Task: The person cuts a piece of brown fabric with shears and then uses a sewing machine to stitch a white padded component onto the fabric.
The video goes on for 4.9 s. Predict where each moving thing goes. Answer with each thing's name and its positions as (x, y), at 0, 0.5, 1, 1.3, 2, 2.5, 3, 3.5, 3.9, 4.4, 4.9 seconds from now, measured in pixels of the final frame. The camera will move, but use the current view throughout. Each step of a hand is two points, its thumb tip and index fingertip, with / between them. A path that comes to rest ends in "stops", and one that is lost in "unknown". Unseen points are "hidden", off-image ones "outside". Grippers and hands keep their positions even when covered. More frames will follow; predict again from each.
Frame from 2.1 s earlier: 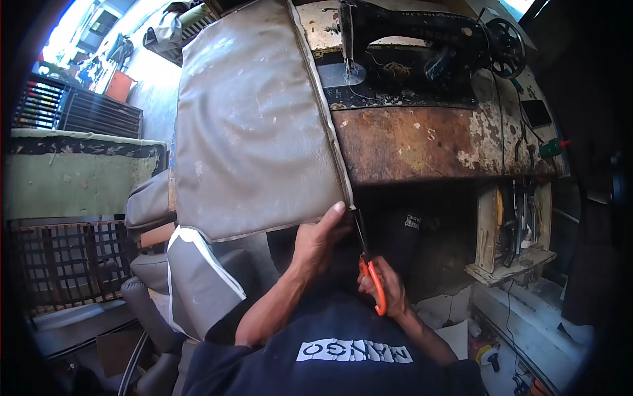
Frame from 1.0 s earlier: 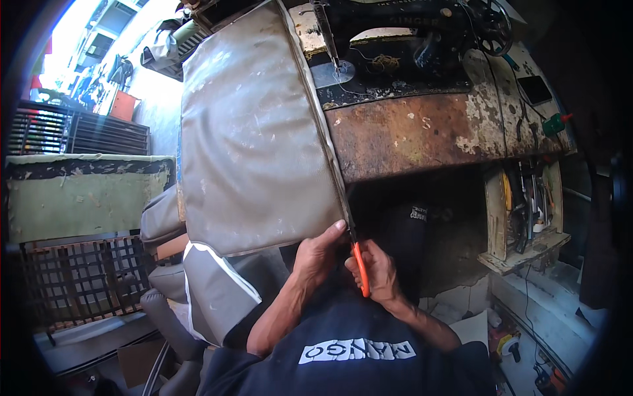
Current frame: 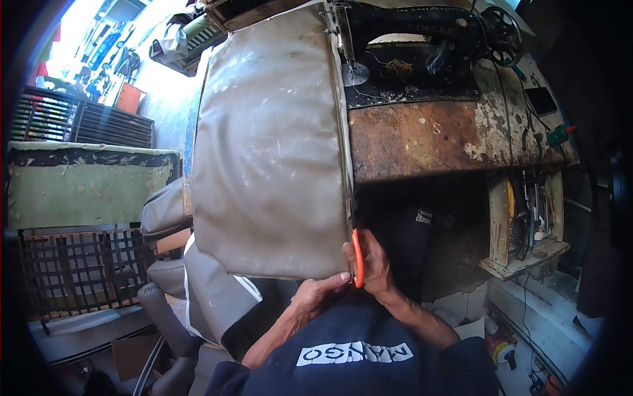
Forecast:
orange-handled shears: (356, 241) (361, 230) (364, 221) (367, 225) (364, 233) (365, 232) (365, 232) (361, 232) stops
brown panel with stitched white backing: (272, 156) (277, 166) (275, 167) (284, 172) (278, 178) (278, 181) (272, 184) (266, 187) (269, 196) (268, 208) (269, 219)
left hand: (347, 275)/(345, 274) (347, 302)/(351, 298) (297, 119)/(284, 90) (308, 145)/(293, 115) (308, 183)/(292, 148) (318, 150)/(306, 119) unknown
right hand: (341, 246)/(350, 243) (344, 233)/(355, 237) (348, 224)/(357, 229) (353, 226)/(359, 233) (346, 236)/(360, 239) (349, 235)/(359, 242) (350, 232)/(359, 241) (345, 235)/(355, 239) (341, 241)/(351, 248) (340, 235)/(351, 240) (341, 236)/(350, 247)

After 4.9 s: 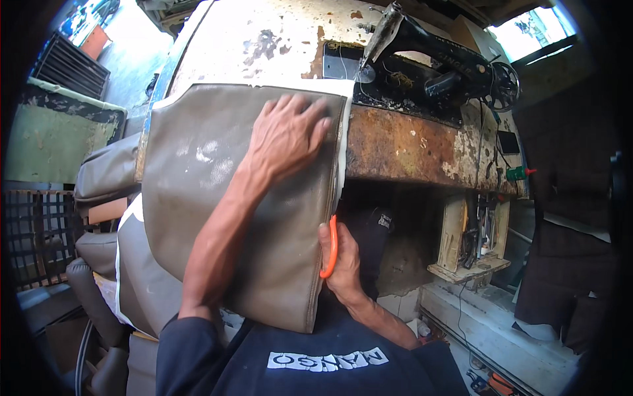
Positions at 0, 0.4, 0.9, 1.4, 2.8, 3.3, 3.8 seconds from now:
orange-handled shears: (333, 228) (334, 224) (335, 216) (335, 211) hidden (351, 246) (343, 266)
brown panel with stitched white backing: (235, 200) (234, 202) (233, 209) (231, 218) (224, 135) (252, 120) (249, 120)
right hand: (318, 228)/(320, 240) (319, 223)/(321, 232) (321, 215)/(320, 227) (323, 207)/(320, 215) (337, 216)/(335, 223) (341, 250)/(338, 253) (334, 275)/(340, 272)

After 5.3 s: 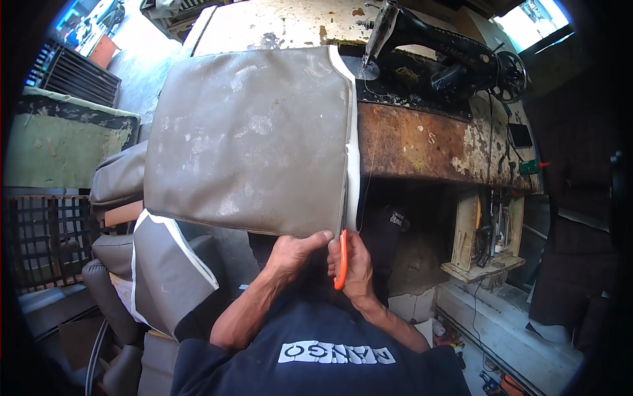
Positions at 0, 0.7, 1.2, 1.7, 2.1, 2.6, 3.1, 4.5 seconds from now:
orange-handled shears: (343, 241) (346, 226) (350, 217) (362, 211) (375, 216) (355, 213) (338, 206) (359, 220)
brown panel with stitched white backing: (255, 144) (253, 161) (253, 175) (249, 180) (244, 185) (242, 188) (238, 177) (253, 176)
left hand: (327, 234)/(326, 226) (322, 267)/(320, 251) (311, 286)/(308, 270) (296, 299)/(294, 280) (281, 302)/(281, 288) (277, 311)/(274, 293) (255, 206)/(255, 165) (340, 103)/(329, 97)
right hand: (329, 241)/(335, 241) (330, 227)/(337, 227) (333, 216)/(340, 218) (346, 211)/(348, 215) (360, 223)/(369, 223) (336, 215)/(343, 216) (319, 212)/(326, 211) (340, 232)/(370, 211)

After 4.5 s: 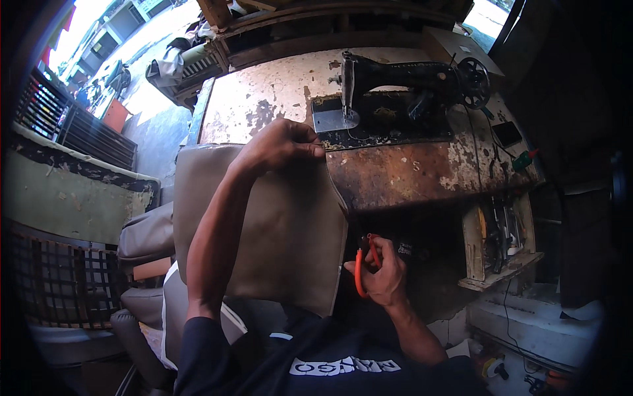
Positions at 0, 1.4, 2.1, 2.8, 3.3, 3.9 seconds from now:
orange-handled shears: (363, 253) (438, 165) stops
brown panel with stitched white backing: (265, 228) (262, 203) (262, 185) (262, 207) (261, 205) hidden
brown panel with wide white foam border: (178, 307) (178, 307) (178, 307) (178, 307) (173, 342) (127, 312)
left hand: (323, 156)/(315, 152) (258, 144)/(245, 128) (219, 202)/(202, 187) (201, 264)/(192, 256) (217, 337)/(220, 339) (144, 329)/(141, 321)
right hand: (345, 265)/(370, 243) (341, 192)/(351, 165) (388, 108)/(383, 82) (317, 180)/(313, 153) (313, 184)/(312, 156) unknown

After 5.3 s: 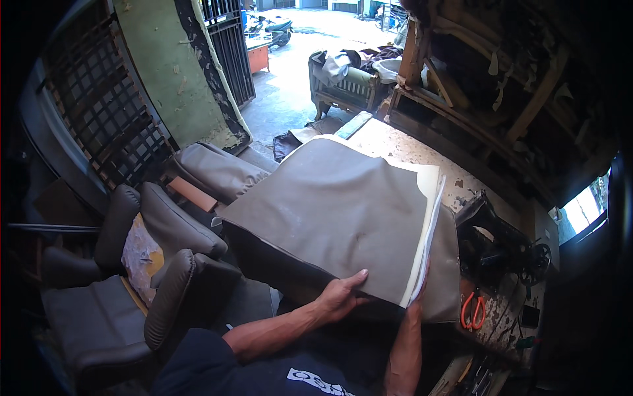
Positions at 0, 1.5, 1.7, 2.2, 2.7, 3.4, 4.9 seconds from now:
brown panel with stitched white backing: (443, 262) (443, 262) (444, 265) (475, 240) (479, 197) (479, 159) (415, 192)
brown panel with wide white foam border: (336, 218) (347, 218) (343, 215) (352, 196) (341, 179) (326, 175) (468, 237)
left hand: (365, 270)/(375, 272) (348, 284)/(354, 284) (346, 284)/(351, 283) (349, 259)/(362, 260) (421, 181)/(432, 182) (346, 195)/(350, 178) (334, 84)/(339, 69)
right hand: (387, 267)/(404, 251) (385, 186)/(397, 178) (413, 205)/(428, 195) (523, 218)/(525, 216) unknown

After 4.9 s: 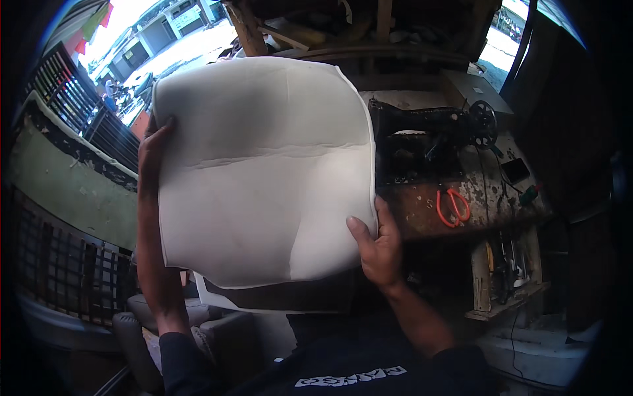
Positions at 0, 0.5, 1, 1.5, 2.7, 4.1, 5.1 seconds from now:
brown panel with stitched white backing: (265, 168) (277, 212) (275, 206) (282, 199) (284, 192) (273, 199) (273, 214)
left hand: (172, 122)/(172, 105) (201, 205)/(206, 196) (210, 188)/(212, 184) (210, 190)/(209, 191) (335, 158)/(335, 140) (341, 161)/(335, 140) (334, 202)/(326, 185)
right hand: (350, 222)/(356, 201) (323, 280)/(329, 271) (328, 276)/(330, 282) (335, 277)/(335, 283) (341, 272)/(347, 271) (342, 261)/(344, 267) (349, 253)/(350, 261)

